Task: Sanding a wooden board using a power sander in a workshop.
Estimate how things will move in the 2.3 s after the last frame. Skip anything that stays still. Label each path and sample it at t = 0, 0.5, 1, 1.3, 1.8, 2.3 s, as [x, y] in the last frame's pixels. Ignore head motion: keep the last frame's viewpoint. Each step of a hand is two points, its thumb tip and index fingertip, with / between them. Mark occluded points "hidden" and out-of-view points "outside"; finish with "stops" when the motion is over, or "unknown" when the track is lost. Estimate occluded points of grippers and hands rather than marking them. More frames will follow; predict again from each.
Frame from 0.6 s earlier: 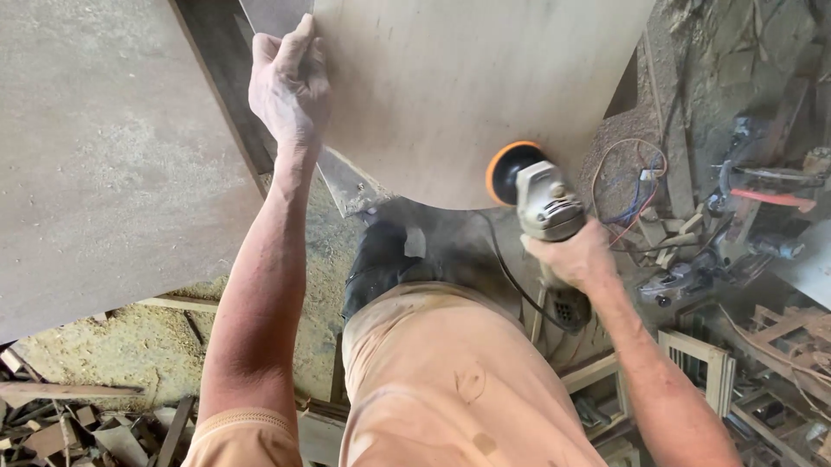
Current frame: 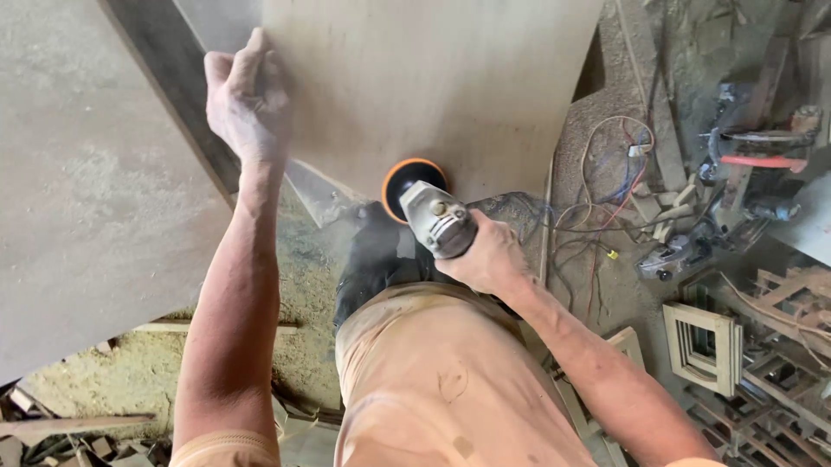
power sander with orange disc: [438, 219] [533, 154] outside outside [542, 22] [446, 187]
right hand: [440, 260]/[460, 223] [521, 191]/[543, 173] [589, 12]/outside outside [546, 78]/[560, 41] [463, 216]/[480, 178]

